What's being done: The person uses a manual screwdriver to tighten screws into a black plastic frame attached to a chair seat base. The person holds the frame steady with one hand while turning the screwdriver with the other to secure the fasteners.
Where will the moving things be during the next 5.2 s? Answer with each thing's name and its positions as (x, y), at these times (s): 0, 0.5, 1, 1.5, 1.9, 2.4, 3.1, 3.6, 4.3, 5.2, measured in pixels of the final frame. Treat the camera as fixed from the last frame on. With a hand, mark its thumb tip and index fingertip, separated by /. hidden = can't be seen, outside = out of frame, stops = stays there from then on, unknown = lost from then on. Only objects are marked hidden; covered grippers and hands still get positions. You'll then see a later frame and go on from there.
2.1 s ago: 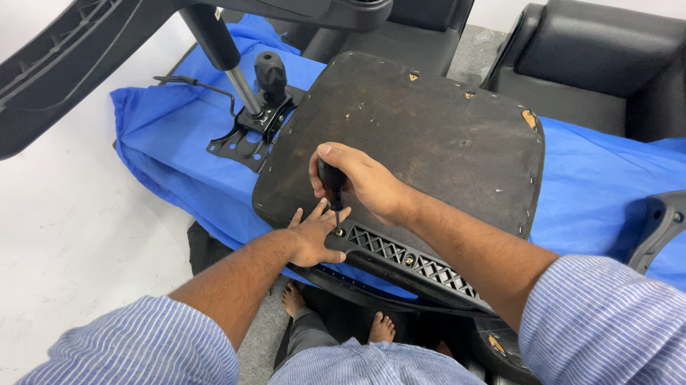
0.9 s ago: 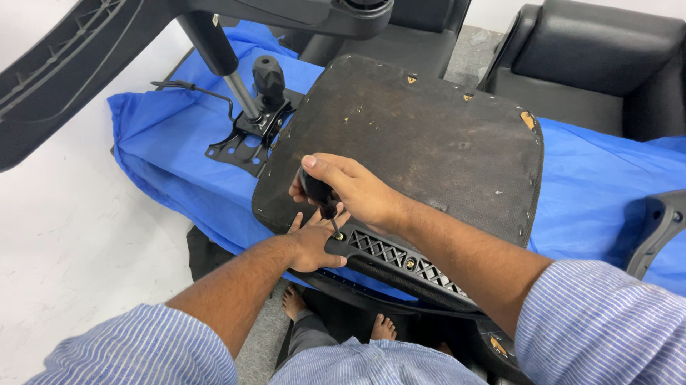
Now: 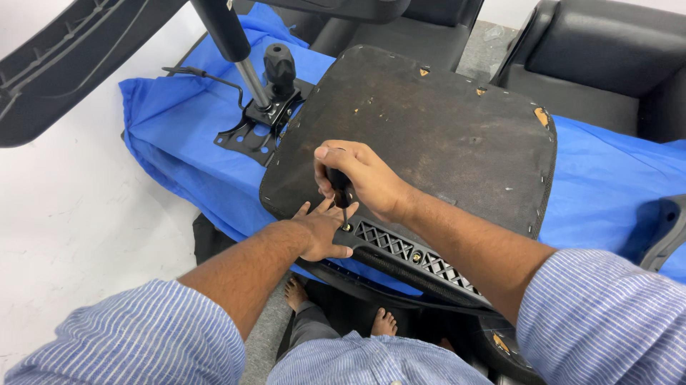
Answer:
black-handled screwdriver: (341, 188) (352, 179) (347, 175) (351, 177) (342, 182) (338, 190) (344, 187) (339, 185) stops
right hand: (320, 151)/(324, 180) (345, 144)/(335, 137) (331, 172)/(336, 130) (340, 173)/(337, 135) (333, 185)/(319, 147) (328, 170)/(311, 161) (347, 152)/(323, 173) (332, 147)/(323, 162) (331, 151)/(318, 170) (323, 152)/(316, 166)

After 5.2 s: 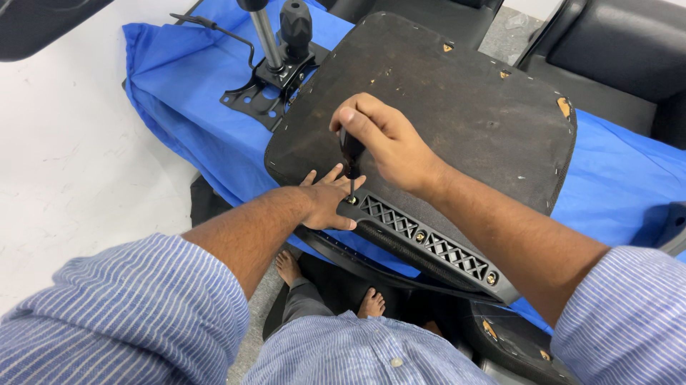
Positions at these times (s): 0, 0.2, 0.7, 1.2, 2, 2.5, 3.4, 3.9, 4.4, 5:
black-handled screwdriver: (352, 154) (352, 154) (349, 155) (354, 155) (358, 155) (355, 151) (360, 142) (358, 143) (352, 147) (350, 146)
brass screw: (352, 200) (352, 200) (350, 199) (351, 199) (353, 201) (352, 198) (343, 185) (337, 185) stops
left hand: (354, 229)/(362, 177) (354, 229)/(361, 177) (354, 229)/(360, 179) (355, 227)/(360, 176) (354, 228)/(360, 179) (351, 225)/(357, 177) (344, 203)/(345, 186) (344, 202)/(344, 191) stops
right hand: (342, 111)/(332, 128) (343, 125)/(340, 113) (335, 144)/(326, 120) (354, 144)/(352, 118) (352, 144)/(356, 114) (348, 138)/(348, 114) (377, 111)/(358, 107) (374, 104)/(358, 108) (355, 105)/(338, 119) (359, 103)/(344, 121)

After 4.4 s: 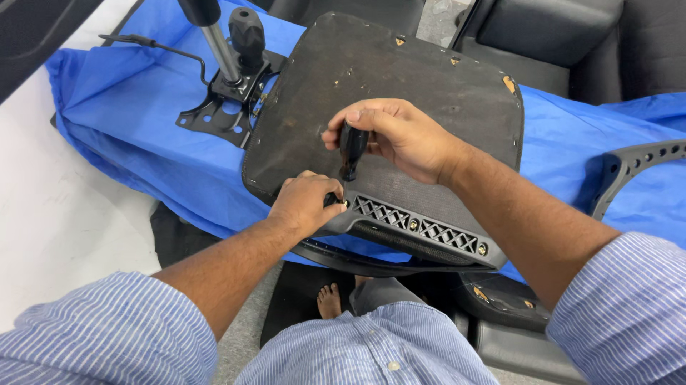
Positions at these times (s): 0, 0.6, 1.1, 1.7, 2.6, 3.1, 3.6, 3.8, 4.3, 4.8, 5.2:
black-handled screwdriver: (352, 157) (351, 157) (358, 160) (362, 158) (357, 156) (357, 160) (358, 157) (367, 166) (355, 162) (366, 164) (365, 159)
right hand: (352, 114)/(332, 129) (356, 112)/(341, 132) (349, 120)/(343, 152) (364, 115)/(360, 131) (364, 102)/(354, 129) (348, 114)/(349, 156) (371, 109)/(354, 136) (366, 128)/(365, 160) (363, 118)/(341, 140) (367, 126)/(358, 141) (370, 109)/(363, 142)

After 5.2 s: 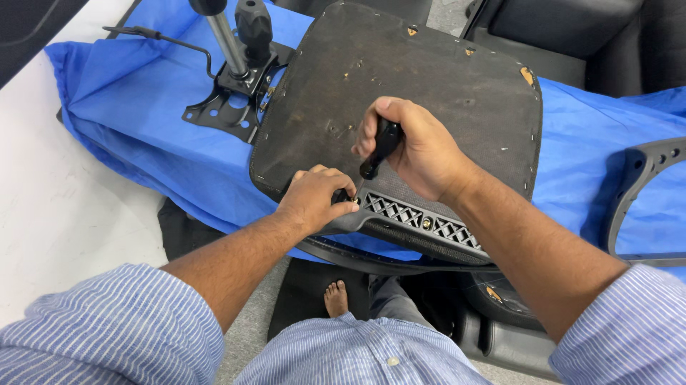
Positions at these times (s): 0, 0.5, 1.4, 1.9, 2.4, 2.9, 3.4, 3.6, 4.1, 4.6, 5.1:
black-handled screwdriver: (376, 155) (364, 156) (373, 152) (382, 153) (362, 158) (364, 154) (359, 165) (369, 165) (360, 179) (360, 168) (366, 168)
right hand: (382, 102)/(375, 137) (371, 109)/(356, 133) (386, 102)/(368, 126) (380, 123)/(394, 129) (359, 166)/(354, 147) (359, 152)/(363, 132) (341, 144)/(347, 133) (369, 151)/(388, 143) (351, 174)/(356, 173) (357, 182)/(351, 164) (367, 173)/(365, 155)

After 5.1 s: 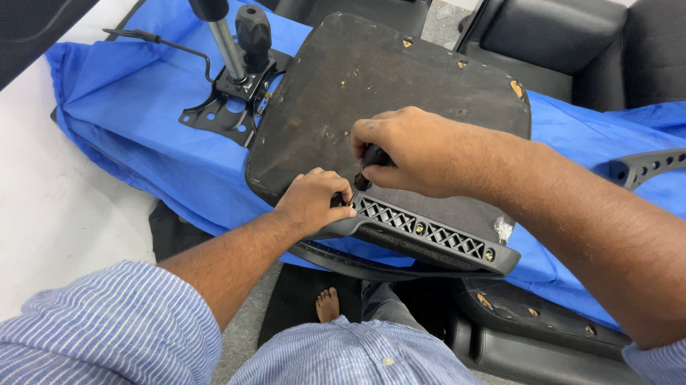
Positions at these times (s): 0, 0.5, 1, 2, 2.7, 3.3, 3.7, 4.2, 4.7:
black-handled screwdriver: (369, 170) (369, 173) (373, 175) (370, 161) (354, 159) (357, 163) (364, 156) (365, 160) (370, 158)
right hand: (370, 176)/(368, 158) (362, 171)/(358, 150) (373, 188)/(367, 173) (374, 167)/(359, 131) (346, 160)/(337, 108) (358, 131)/(346, 133) (376, 105)/(348, 132) (378, 113)/(350, 139) (386, 113)/(363, 129)

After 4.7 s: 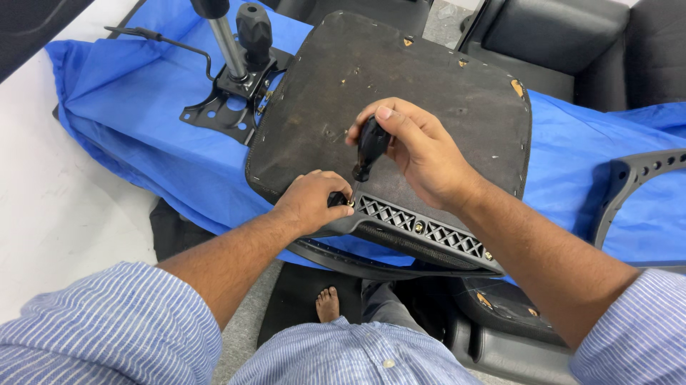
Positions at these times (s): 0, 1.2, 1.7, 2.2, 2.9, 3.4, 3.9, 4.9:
black-handled screwdriver: (368, 155) (365, 155) (372, 149) (373, 148) (379, 161) (359, 150) (398, 142) (410, 199)
right hand: (384, 110)/(361, 126) (380, 107)/(355, 127) (394, 95)/(374, 111) (395, 98)/(376, 113) (398, 123)/(404, 119) (378, 102)/(350, 112) (400, 152)/(382, 123) (386, 213)/(382, 178)

